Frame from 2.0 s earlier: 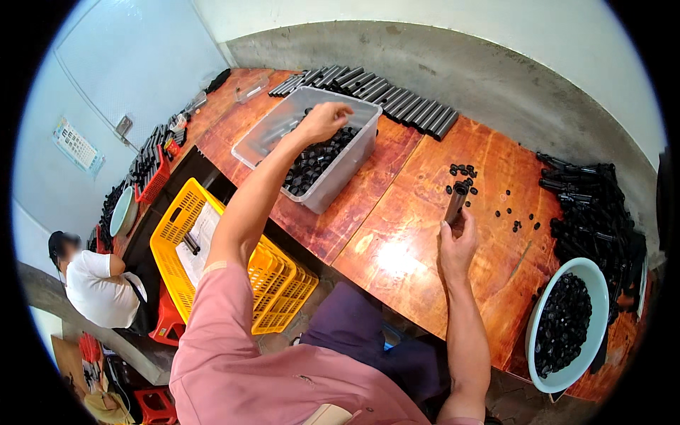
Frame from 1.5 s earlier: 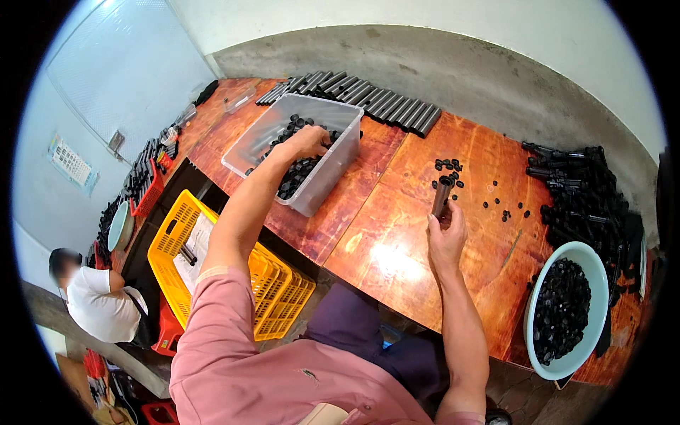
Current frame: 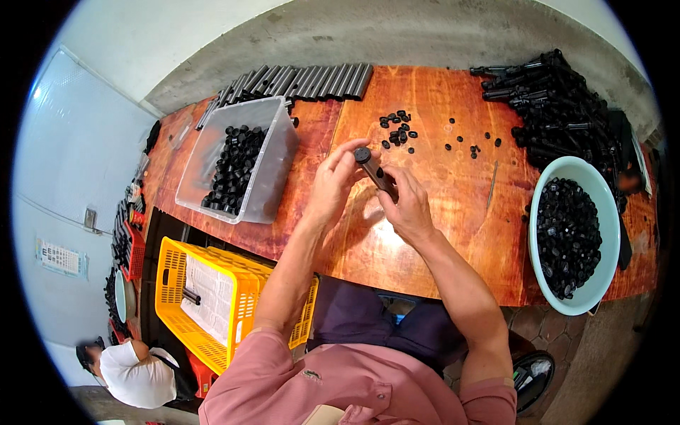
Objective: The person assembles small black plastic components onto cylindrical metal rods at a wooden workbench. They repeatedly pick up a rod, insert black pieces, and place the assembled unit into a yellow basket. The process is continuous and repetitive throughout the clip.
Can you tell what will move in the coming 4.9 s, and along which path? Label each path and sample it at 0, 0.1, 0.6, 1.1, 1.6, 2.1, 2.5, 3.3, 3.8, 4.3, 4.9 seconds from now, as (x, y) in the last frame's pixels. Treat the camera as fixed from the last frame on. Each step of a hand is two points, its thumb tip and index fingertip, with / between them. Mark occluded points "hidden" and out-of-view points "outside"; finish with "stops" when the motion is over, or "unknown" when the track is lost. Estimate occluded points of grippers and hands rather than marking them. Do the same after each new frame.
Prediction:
gray metal tube with side hole: (376, 173) (379, 174) (379, 176) (387, 178) (399, 169) (391, 169) (385, 171) (394, 178) (400, 180) (400, 179) (412, 178)
left hand: (351, 150)/(367, 143) (346, 143)/(369, 143) (354, 142)/(380, 141) (363, 140)/(389, 133) (381, 134)/(399, 138) (363, 137)/(388, 140) (361, 141)/(381, 143) (373, 143)/(391, 144) (381, 147)/(397, 144) (381, 147)/(397, 143) (396, 143)/(413, 140)
right hand: (384, 192)/(388, 169) (383, 193)/(388, 168) (388, 193)/(395, 172) (388, 192)/(397, 178) (398, 182)/(411, 170) (397, 182)/(404, 173) (392, 186)/(396, 177) (402, 182)/(407, 170) (415, 176)/(416, 167) (413, 176)/(416, 167) (501, 181)/(510, 183)

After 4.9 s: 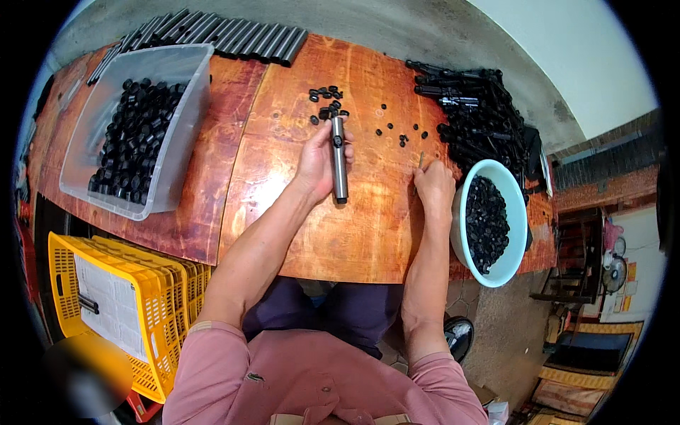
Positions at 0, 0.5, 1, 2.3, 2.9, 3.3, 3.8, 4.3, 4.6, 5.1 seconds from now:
gray metal tube with side hole: (339, 159) (343, 159) (347, 165) (347, 169) (345, 169) (349, 168) (310, 140) (301, 132) (312, 134) (313, 136)
thin metal pick tool: (421, 165) (418, 164) (418, 143) (381, 162) (383, 161) (391, 162) (420, 169) (420, 176) stops
left hand: (327, 121)/(345, 120) (331, 122)/(349, 118) (339, 126)/(358, 125) (342, 129)/(356, 128) (342, 128)/(356, 132) (343, 127)/(355, 132) (291, 104)/(308, 100) (281, 104)/(295, 94) (294, 103)/(312, 101) (299, 105)/(317, 106)
right hand: (420, 170)/(428, 173) (424, 177)/(426, 173) (408, 146)/(405, 141) (370, 157)/(372, 156) (371, 156)/(373, 155) (383, 155)/(386, 154) (418, 176)/(427, 179) (405, 157)/(411, 155) (354, 117)/(355, 109) (357, 128)/(357, 125)

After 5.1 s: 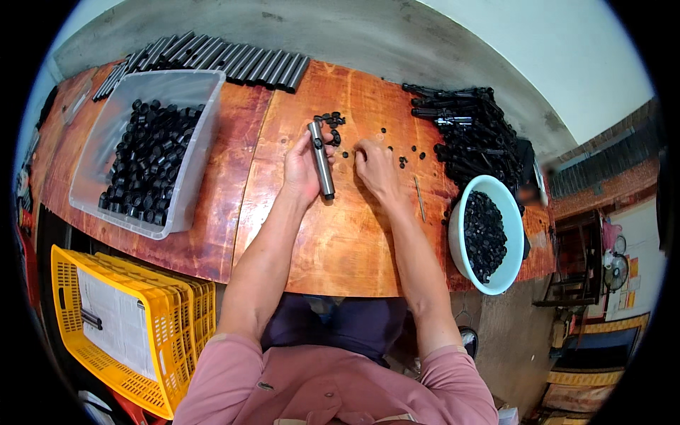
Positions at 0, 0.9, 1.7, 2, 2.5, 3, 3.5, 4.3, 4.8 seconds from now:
gray metal tube with side hole: (321, 159) (329, 168) (333, 173) (334, 174) (344, 179) (349, 183) (348, 182) (362, 187) (363, 188)
small black oval button: (354, 150) (361, 172) (359, 176) (360, 175) (356, 164) (355, 165) (361, 167) (372, 170) (373, 171)
left hand: (307, 130)/(324, 131) (324, 139)/(340, 134) (332, 144)/(340, 143) (331, 143)/(342, 146) (342, 150)/(352, 145) (350, 155)/(356, 148) (353, 156)/(358, 149) (372, 173)/(373, 162) (372, 173)/(378, 176)
right hand: (361, 151)/(360, 148) (363, 175)/(364, 166) (367, 179)/(370, 173) (363, 180)/(366, 172) (360, 173)/(365, 162) (357, 173)/(362, 163) (354, 172)/(363, 160) (381, 159)/(381, 145) (380, 160)/(382, 146)

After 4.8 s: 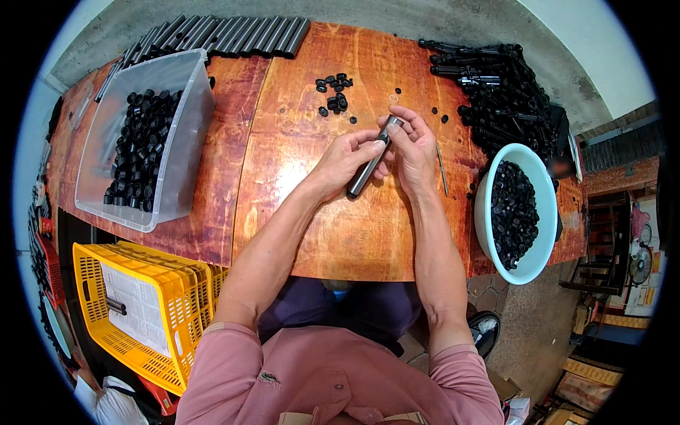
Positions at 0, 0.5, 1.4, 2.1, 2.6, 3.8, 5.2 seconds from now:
gray metal tube with side hole: (372, 158) (369, 160) (365, 167) (346, 129) (358, 144) (349, 164) (347, 173)
left hand: (381, 141)/(390, 143) (378, 139)/(388, 140) (377, 138)/(384, 151) (341, 113)/(346, 106) (360, 158)/(365, 131) (344, 178)/(358, 152) (351, 185)/(353, 166)
right hand: (390, 125)/(393, 108) (384, 130)/(387, 111) (386, 125)/(380, 121) (343, 147)/(358, 121) (368, 140)/(364, 132) (365, 164)/(364, 155) (352, 119)/(362, 114)

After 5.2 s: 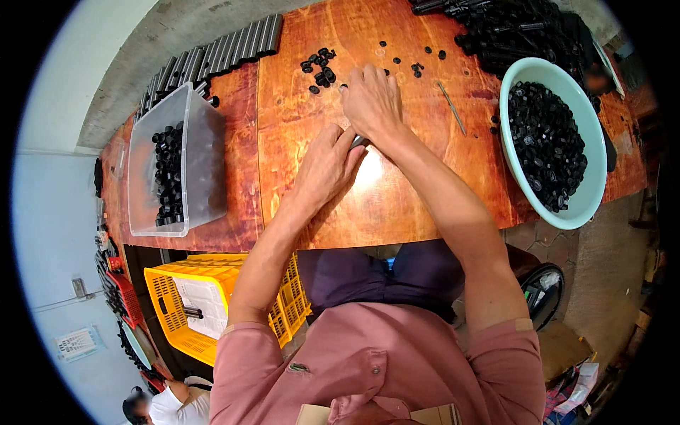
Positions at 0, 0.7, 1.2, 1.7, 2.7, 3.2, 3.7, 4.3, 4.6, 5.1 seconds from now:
gray metal tube with side hole: (357, 140) (356, 136) (298, 195) (225, 291) (244, 284) (242, 284) (238, 284) hidden hidden hidden
left hand: (362, 151)/(357, 132) (363, 145)/(354, 122) (285, 174)/(305, 177) (214, 289)/(216, 280) (252, 283)/(254, 287) (252, 280)/(255, 288) (245, 283)/(251, 294) (279, 248)/(270, 249) (304, 93)/(288, 73) (283, 41)/(270, 29)
right hand: (347, 88)/(357, 79) (373, 72)/(377, 82) (368, 68)/(372, 79) (388, 55)/(389, 62) (389, 55)/(397, 62) (387, 55)/(394, 62) (387, 62)/(391, 67) (366, 82)/(372, 85) (360, 86)/(366, 88) (354, 91)/(360, 95)

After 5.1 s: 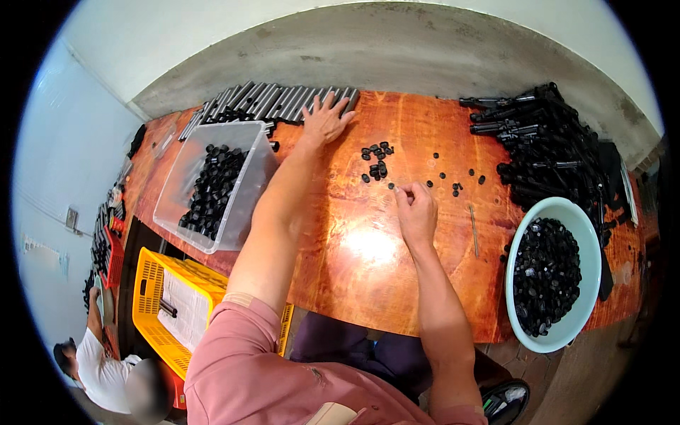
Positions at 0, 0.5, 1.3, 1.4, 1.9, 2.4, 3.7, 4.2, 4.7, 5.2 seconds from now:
gray metal tube with side hole: hidden (338, 112) (305, 190) (306, 192) (323, 199) (362, 193) (364, 182) stops
gray metal tube with side hole: hidden (329, 112) (291, 189) (291, 192) (300, 198) stops
gray metal tube with side hole: hidden (320, 111) (282, 185) (282, 186) (288, 203) stops
gray metal tube with side hole: hidden (313, 107) (274, 182) (273, 185) (278, 198) stops
gray metal tube with side hole: (352, 103) (346, 115) (319, 112) stops
left hand: (353, 115)/(344, 98) (340, 132)/(337, 114) (303, 211)/(294, 189) (306, 213)/(295, 192) (321, 215)/(310, 200) (359, 202)/(350, 176) (355, 162)/(366, 157) (348, 160)/(358, 150) (353, 162)/(364, 151) (353, 163)/(363, 151)
right hand: (398, 188)/(402, 194) (402, 187)/(406, 190) (402, 185)/(406, 189) (401, 186)/(406, 189) (402, 185)/(407, 189) (397, 189)/(399, 184) (391, 201)/(395, 195) (411, 188)/(414, 185) (407, 195)/(409, 194) (514, 170)/(517, 166)

